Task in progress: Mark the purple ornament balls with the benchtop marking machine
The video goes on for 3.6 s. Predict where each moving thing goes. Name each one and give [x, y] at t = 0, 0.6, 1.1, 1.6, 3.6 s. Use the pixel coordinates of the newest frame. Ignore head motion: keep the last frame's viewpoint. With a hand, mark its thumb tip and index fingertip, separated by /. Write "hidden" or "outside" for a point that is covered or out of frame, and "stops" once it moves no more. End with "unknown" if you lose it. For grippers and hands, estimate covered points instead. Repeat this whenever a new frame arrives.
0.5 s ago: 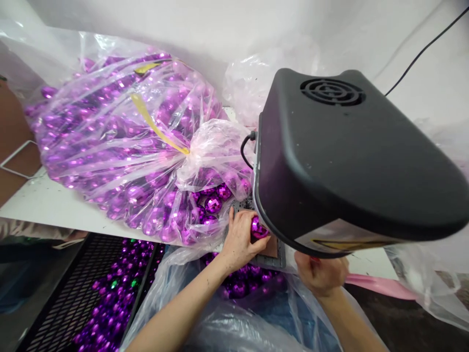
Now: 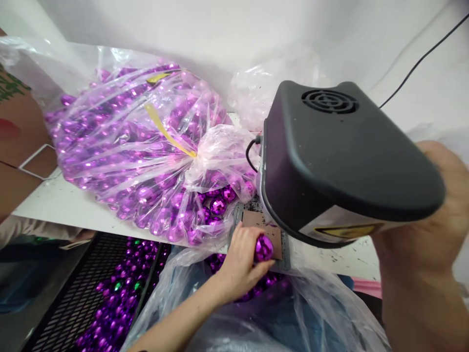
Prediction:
red machine lever handle: hidden hidden hidden [431, 169] [373, 290]
purple ornament ball: [218, 206] [223, 201] [250, 224] [258, 226] [264, 228]
left hand: [272, 260]/[271, 235] [229, 204]/[228, 196] [250, 218]/[252, 214] [263, 234]/[258, 215] [271, 238]/[271, 218]
right hand: [397, 153]/[373, 172] [394, 147]/[370, 165] [383, 145]/[369, 173] [380, 148]/[372, 172] [335, 273]/[350, 293]

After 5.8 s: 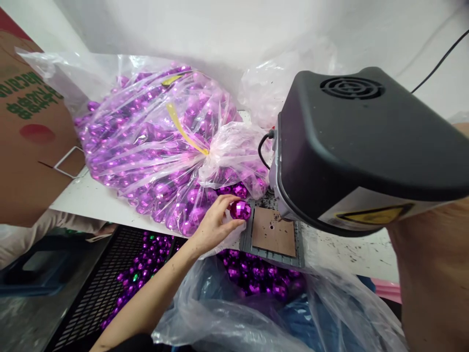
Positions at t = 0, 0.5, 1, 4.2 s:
purple ornament ball: [240, 210] [247, 214] [249, 217] [277, 225]
left hand: [243, 218]/[242, 198] [252, 222]/[248, 202] [251, 216]/[253, 207] [284, 236]/[281, 216]

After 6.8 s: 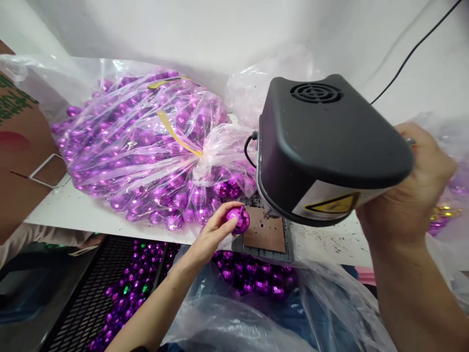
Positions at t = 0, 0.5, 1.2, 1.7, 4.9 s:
red machine lever handle: [410, 145] [410, 152] [412, 143] [414, 142] [329, 254]
purple ornament ball: [238, 220] [253, 227] [263, 226] [247, 220] [267, 226]
left hand: [238, 220]/[241, 206] [262, 232]/[261, 215] [275, 231]/[273, 213] [258, 220]/[253, 210] [276, 235]/[274, 216]
right hand: [369, 131]/[361, 157] [386, 131]/[364, 157] [378, 135]/[363, 157] [384, 134]/[365, 154] [311, 239]/[312, 243]

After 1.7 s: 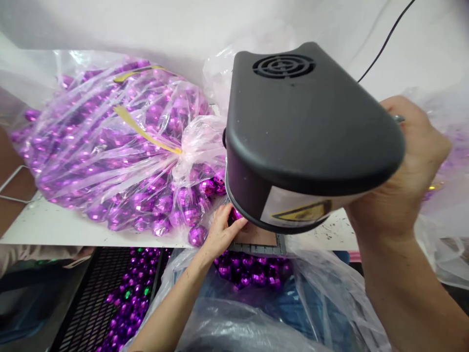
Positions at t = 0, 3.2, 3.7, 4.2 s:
red machine lever handle: [399, 121] [317, 247] hidden hidden
purple ornament ball: [237, 216] [259, 220] [256, 248] [270, 294]
left hand: [246, 217]/[241, 206] [265, 230]/[262, 211] [258, 259]/[256, 230] [215, 189]/[207, 172]
right hand: [364, 114]/[346, 139] [299, 233]/[300, 237] unknown

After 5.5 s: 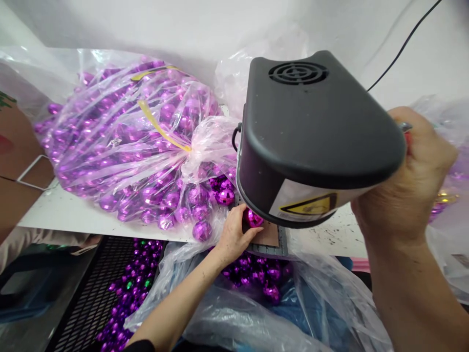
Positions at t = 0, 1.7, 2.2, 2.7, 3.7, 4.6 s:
red machine lever handle: [407, 139] hidden hidden [424, 178] [402, 127] [406, 140]
purple ornament ball: [225, 196] [225, 196] [225, 196] [225, 196] [225, 207] [246, 217]
left hand: [260, 227]/[255, 209] [268, 226]/[263, 212] [268, 225]/[263, 212] [260, 222]/[255, 208] [221, 200]/[227, 193] [250, 217]/[249, 208]

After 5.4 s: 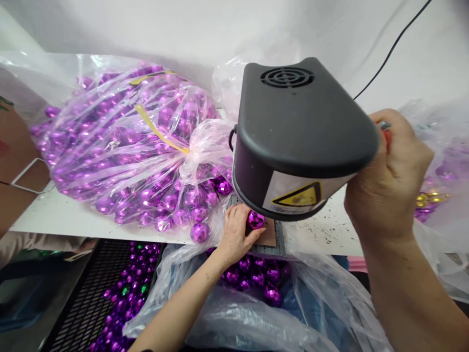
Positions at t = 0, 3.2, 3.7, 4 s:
purple ornament ball: [199, 233] [211, 223] hidden hidden
left hand: [262, 226]/[257, 210] [205, 226]/[201, 215] [215, 220]/[225, 216] [201, 220]/[206, 221]

